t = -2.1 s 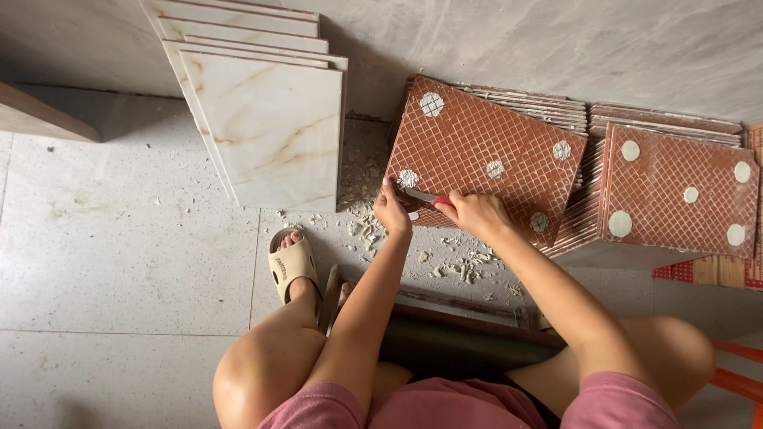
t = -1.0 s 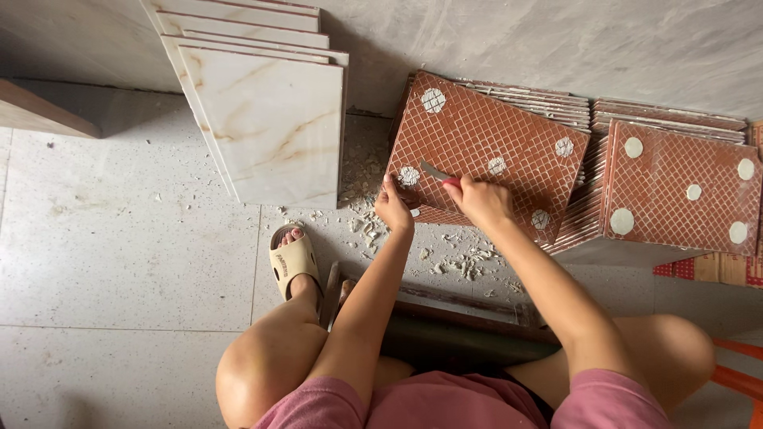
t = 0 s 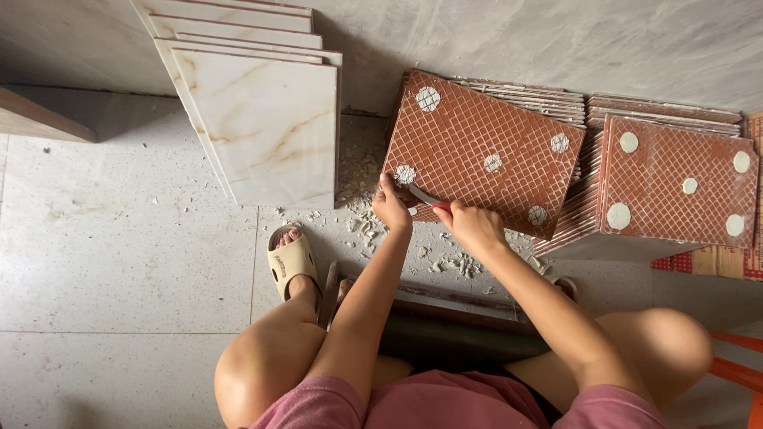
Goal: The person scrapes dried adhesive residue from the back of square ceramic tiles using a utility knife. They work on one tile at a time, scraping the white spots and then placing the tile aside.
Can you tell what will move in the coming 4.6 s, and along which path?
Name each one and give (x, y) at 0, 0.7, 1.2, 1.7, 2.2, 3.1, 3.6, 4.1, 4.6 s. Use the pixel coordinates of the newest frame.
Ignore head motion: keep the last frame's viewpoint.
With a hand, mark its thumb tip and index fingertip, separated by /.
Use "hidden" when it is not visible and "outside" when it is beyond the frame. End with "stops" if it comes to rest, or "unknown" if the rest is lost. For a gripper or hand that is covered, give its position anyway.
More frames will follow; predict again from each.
red utility knife: (438, 204) (439, 200) (436, 198) (424, 199) (429, 192) (423, 196) (408, 208) stops
left hand: (380, 173)/(399, 180) (381, 175)/(396, 176) (380, 176)/(396, 176) (368, 182)/(395, 189) (370, 184)/(395, 191) (375, 185)/(395, 194) stops
right hand: (436, 206)/(457, 216) (438, 208)/(461, 213) (435, 205)/(460, 208) (428, 201)/(448, 206) (427, 201)/(447, 210) (418, 207)/(426, 225) (413, 209)/(425, 228) (422, 208)/(430, 228) (420, 218)/(429, 227)

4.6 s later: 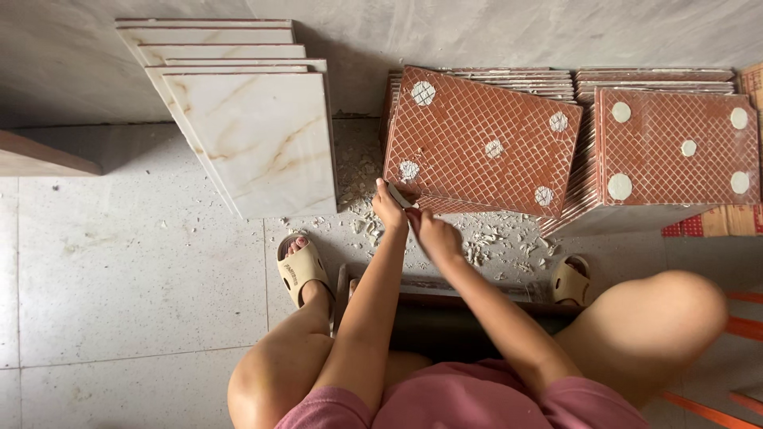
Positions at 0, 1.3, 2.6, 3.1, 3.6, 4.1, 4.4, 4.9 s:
red utility knife: (409, 207) (426, 190) (421, 189) (425, 191) (424, 189) (425, 188) (421, 191) (470, 141)
right hand: (420, 211)/(431, 219) (425, 200)/(437, 221) (419, 198)/(425, 205) (427, 200)/(432, 208) (425, 201)/(432, 207) (423, 195)/(432, 201) (421, 198)/(431, 201) (468, 152)/(486, 153)

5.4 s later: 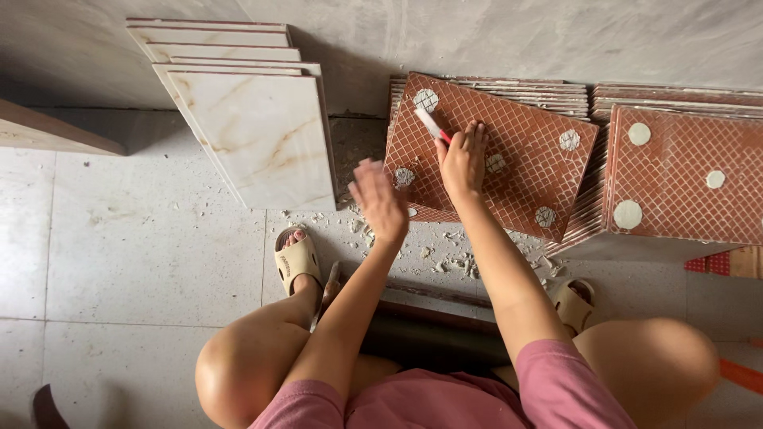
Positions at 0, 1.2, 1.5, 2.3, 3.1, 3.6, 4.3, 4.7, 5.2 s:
red utility knife: (440, 133) (432, 137) (432, 136) (434, 141) (434, 136) (432, 133) (443, 128) (519, 142) (560, 196)
left hand: (397, 181)/(376, 161) (447, 204)/(407, 175) (436, 203)/(408, 176) (434, 179)/(406, 151) (379, 162)/(343, 152) (383, 160)/(350, 149) (402, 124)/(372, 103) (427, 160)/(413, 131) (418, 159)/(408, 130)
right hand: (440, 136)/(461, 138) (432, 141)/(454, 145) (433, 139)/(454, 145) (434, 141)/(456, 147) (435, 139)/(455, 146) (435, 137)/(454, 146) (448, 134)/(464, 124) (503, 149)/(500, 158) (542, 194)/(545, 208)

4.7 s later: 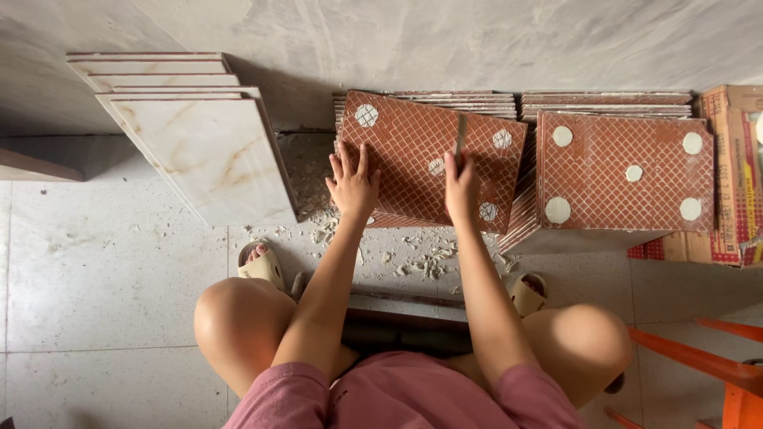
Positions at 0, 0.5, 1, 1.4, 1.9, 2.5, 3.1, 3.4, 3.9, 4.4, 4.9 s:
red utility knife: (459, 149) (505, 196) (530, 187) (491, 198) (219, 193) (88, 146) (44, 111) (49, 107) (49, 111) (149, 108) (215, 138)
marble-faced tile with scraped brown back: (430, 161) (430, 161) (415, 172) (354, 200) (194, 214) (159, 187) (148, 169) (146, 166) (131, 168) (140, 173) (188, 175)
left hand: (378, 170)/(363, 144) (371, 170)/(360, 144) (327, 170)/(310, 171) (258, 159)/(272, 179) (183, 188)/(202, 226) (145, 194)/(170, 211) (151, 210)/(195, 215) (143, 207)/(197, 217) (130, 212)/(183, 220) (130, 213)/(177, 221) (118, 198)/(150, 201)
right hand: (445, 157)/(445, 164) (490, 196)/(494, 209) (508, 191)/(520, 190) (466, 211)/(470, 198) (179, 196)/(204, 192) (65, 158)/(93, 160) (20, 118)/(52, 125) (37, 115)/(55, 112) (42, 129)/(36, 105) (132, 114)/(137, 93) (196, 133)/(212, 106)

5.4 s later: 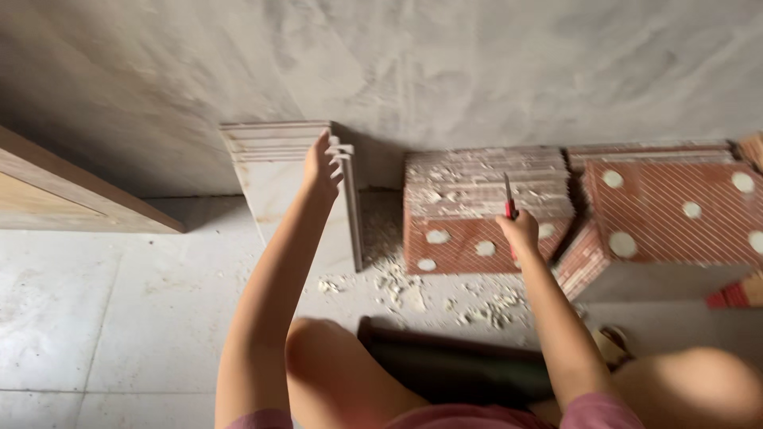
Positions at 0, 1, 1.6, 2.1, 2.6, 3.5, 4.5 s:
red utility knife: (510, 211) (528, 193) (518, 198) (519, 204) (525, 228) (747, 170) (699, 172)
notched brown tile with adhesive spots: (482, 244) (482, 244) (461, 226) (467, 227) (466, 246) (586, 178) (596, 192)
left hand: (325, 132)/(327, 139) (393, 177)/(391, 185) (386, 215)/(379, 206) (399, 224)/(388, 198) (391, 245)/(390, 247) (498, 118)/(492, 118) (545, 128)/(533, 131)
right hand: (498, 218)/(508, 223) (534, 206)/(541, 196) (529, 212)/(530, 204) (542, 217)/(537, 206) (546, 238)/(541, 227) (699, 172)/(736, 168) (674, 177)/(693, 180)

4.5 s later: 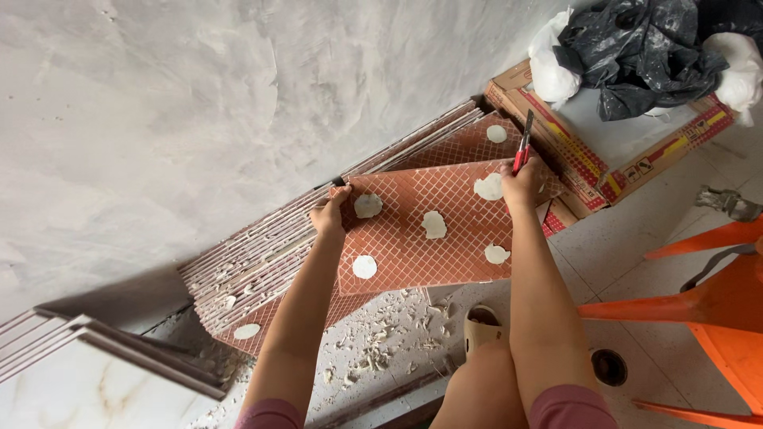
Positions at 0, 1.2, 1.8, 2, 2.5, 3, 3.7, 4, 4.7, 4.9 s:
red utility knife: (522, 153) (530, 195) (545, 195) (526, 196) (514, 175) (376, 224) (361, 301) (357, 300) (352, 287) (358, 293)
notched brown tile with adhesive spots: (432, 226) (448, 208) (459, 194) (455, 192) (468, 195) stops
brown tile with adhesive spots: (298, 319) (298, 319) (298, 319) (298, 319) (298, 319) (298, 319) (298, 319) (298, 319) (307, 320) (310, 329)
left hand: (347, 189)/(341, 192) (364, 194)/(361, 210) (393, 194)/(358, 190) (392, 190)/(362, 186) (360, 228)/(341, 206) (249, 303)/(221, 295) (256, 347)/(232, 326) (263, 339)/(228, 323) (257, 342)/(230, 332) (256, 353)/(246, 344)
right hand: (503, 166)/(521, 162) (523, 208)/(534, 212) (535, 197)/(540, 192) (521, 203)/(523, 202) (513, 175)/(513, 180) (390, 228)/(383, 218) (373, 302)/(353, 269) (372, 301)/(347, 269) (366, 288)/(352, 264) (370, 292)/(360, 278)

